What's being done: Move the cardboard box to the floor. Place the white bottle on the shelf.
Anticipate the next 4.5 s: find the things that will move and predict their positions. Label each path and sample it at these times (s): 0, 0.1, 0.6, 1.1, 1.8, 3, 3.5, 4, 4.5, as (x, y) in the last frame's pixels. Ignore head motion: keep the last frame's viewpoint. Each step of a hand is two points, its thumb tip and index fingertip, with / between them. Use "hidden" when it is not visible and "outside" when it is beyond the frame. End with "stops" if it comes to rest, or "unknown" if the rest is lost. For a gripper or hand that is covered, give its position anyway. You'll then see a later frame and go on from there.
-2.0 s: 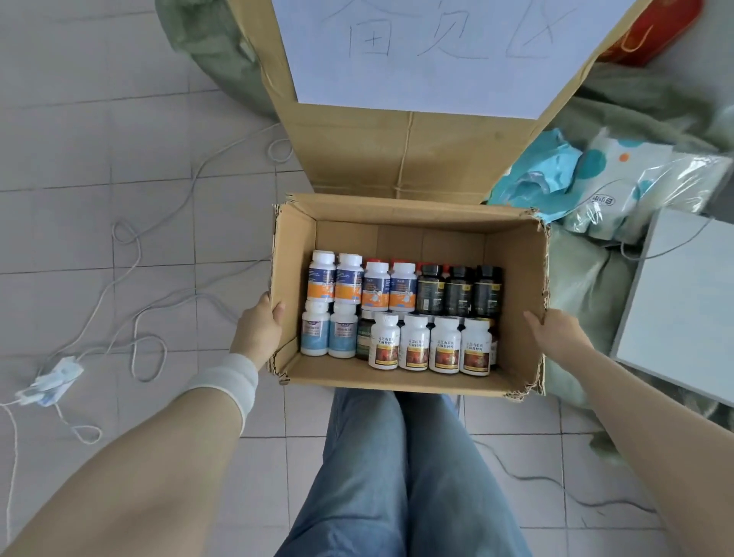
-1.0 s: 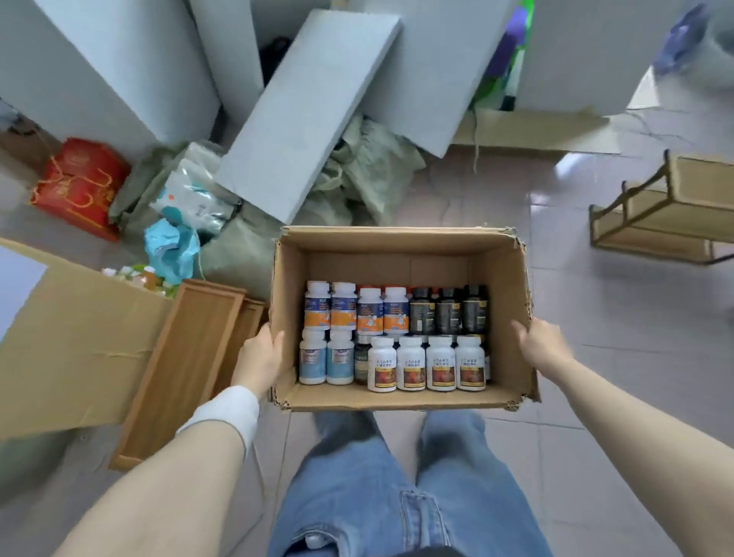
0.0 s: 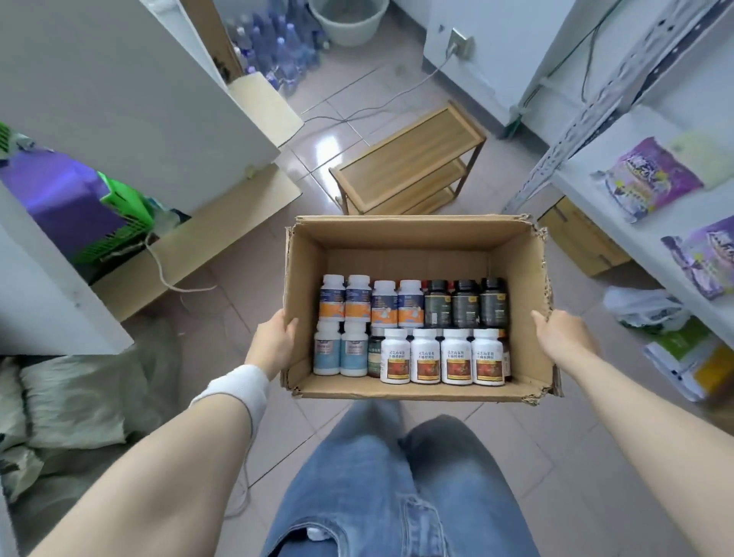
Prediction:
open cardboard box: (417, 308) (430, 282) (461, 172) (427, 131) (404, 135) (396, 135) stops
white bottle with brown label: (395, 357) (395, 357) (395, 357) (395, 357) (395, 357) (414, 139) (476, 15) outside outside
white bottle with brown label: (487, 358) (487, 358) (487, 358) (487, 358) (487, 358) (457, 154) (521, 58) outside outside
left hand: (294, 317)/(294, 322) (312, 282)/(314, 288) (372, 177)/(372, 185) (359, 143)/(358, 151) (353, 153)/(349, 162) (413, 122)/(402, 128) (477, 6)/outside outside outside
right hand: (537, 308)/(548, 329) (548, 282)/(558, 304) (565, 140)/(575, 160) (503, 88)/(515, 101) (463, 87)/(475, 98) (457, 118)/(464, 109) (521, 35)/(525, 32) outside outside

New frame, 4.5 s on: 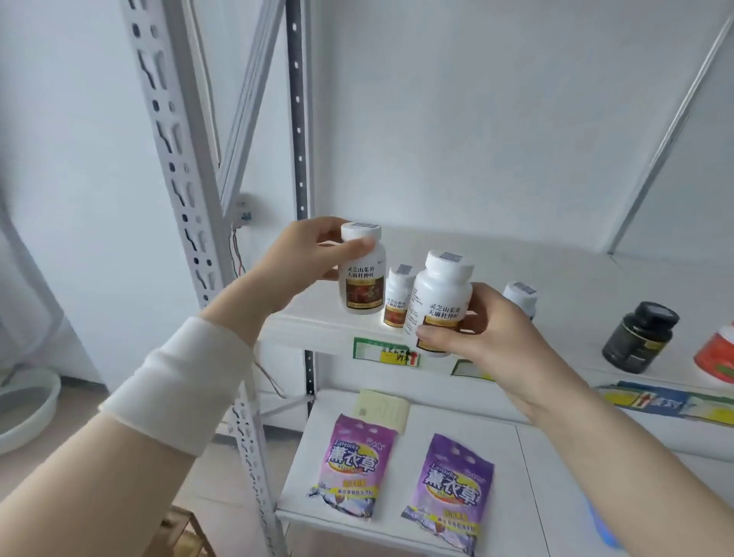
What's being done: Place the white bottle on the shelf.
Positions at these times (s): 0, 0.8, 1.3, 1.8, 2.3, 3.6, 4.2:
white bottle with brown label: (361, 269) (397, 213) (409, 208) stops
white bottle with brown label: (438, 303) (411, 235) (410, 234) (409, 226) stops
left hand: (370, 241)/(370, 235) (407, 208)/(406, 201) (415, 209)/(416, 201) (402, 195)/(398, 187) (351, 212)/(351, 190) outside outside
right hand: (412, 333)/(429, 295) (392, 238)/(412, 228) (393, 241)/(414, 228) (401, 232)/(430, 212) (434, 225)/(435, 195) (66, 547)/(71, 522) outside

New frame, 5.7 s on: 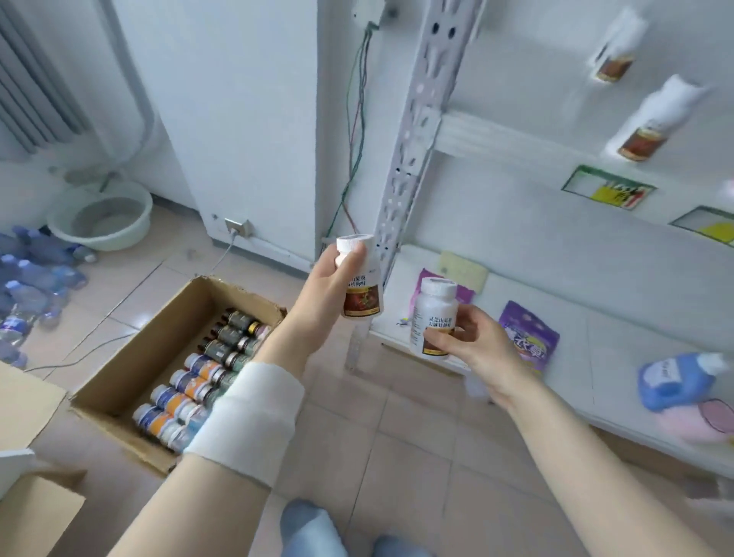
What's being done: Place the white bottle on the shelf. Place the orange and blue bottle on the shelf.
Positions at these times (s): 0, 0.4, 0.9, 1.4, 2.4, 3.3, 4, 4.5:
white bottle with brown label: (359, 278) (637, 186) (707, 1) (629, 64) (638, 70) stops
white bottle with brown label: (435, 317) outside outside (656, 78) (645, 91) stops
left hand: (360, 247)/(371, 248) (689, 141)/(644, 165) outside (654, 50)/(648, 43) outside (289, 176)/(268, 128) (139, 387)/(124, 377) (165, 387)/(149, 383)
right hand: (421, 335)/(433, 312) (709, 264)/outside outside (629, 94)/(658, 69) (711, 16)/(713, 18) (393, 175)/(389, 124) (196, 341)/(190, 323) (200, 364)/(190, 346)

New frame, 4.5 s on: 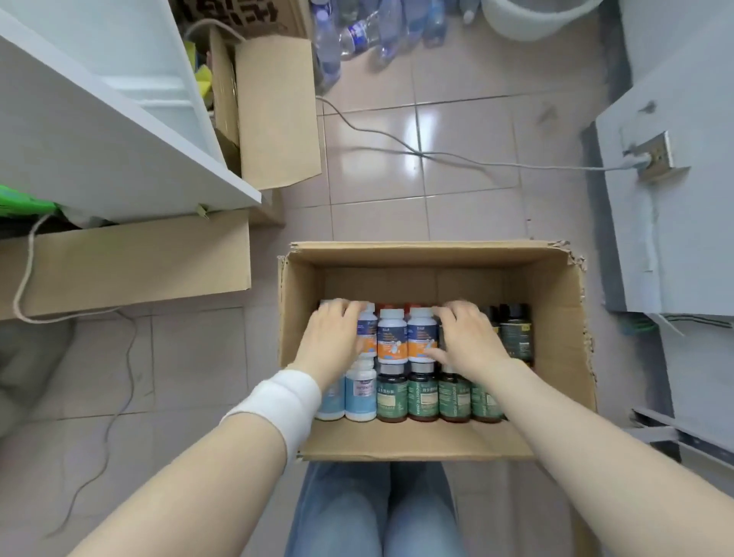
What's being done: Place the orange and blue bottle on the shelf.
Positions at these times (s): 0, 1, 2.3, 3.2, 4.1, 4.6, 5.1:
orange and blue bottle: (422, 334) (450, 348) hidden hidden hidden hidden hidden
left hand: (367, 330)/(362, 298) (363, 307)/(363, 281) unknown
right hand: (420, 346)/(435, 302) (433, 359)/(461, 308) unknown

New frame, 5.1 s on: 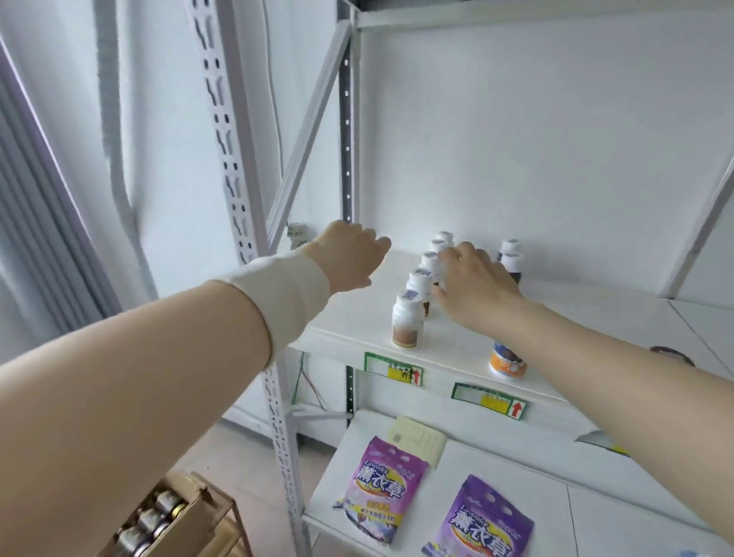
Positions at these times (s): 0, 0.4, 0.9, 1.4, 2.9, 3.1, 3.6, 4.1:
orange and blue bottle: hidden outside outside outside (31, 508) (89, 465) (365, 382) (498, 254)
orange and blue bottle: hidden outside outside outside (73, 501) (120, 479) (439, 445) (543, 281)
left hand: (374, 270)/(380, 236) (100, 390)/(110, 352) outside outside (25, 493)/(52, 484) (95, 449)/(112, 444) (369, 357)/(387, 363) (518, 226)/(521, 240)
right hand: (438, 277)/(443, 254) (174, 372)/(185, 339) (49, 533)/(58, 509) outside/(97, 555) (63, 512)/(77, 506) (92, 487)/(139, 473) (429, 454)/(421, 422) (530, 284)/(522, 271)

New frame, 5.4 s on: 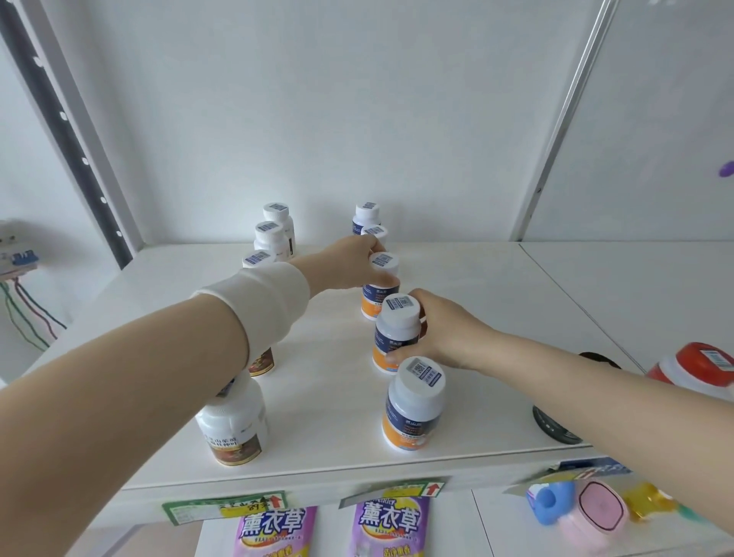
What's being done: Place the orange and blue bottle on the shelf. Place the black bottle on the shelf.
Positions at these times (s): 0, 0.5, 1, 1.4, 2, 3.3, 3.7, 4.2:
left hand: (397, 282)/(383, 261) (347, 256)/(342, 211) outside unknown
right hand: (379, 356)/(390, 311) (419, 304)/(441, 260) (210, 522)/(225, 425) outside outside outside outside outside

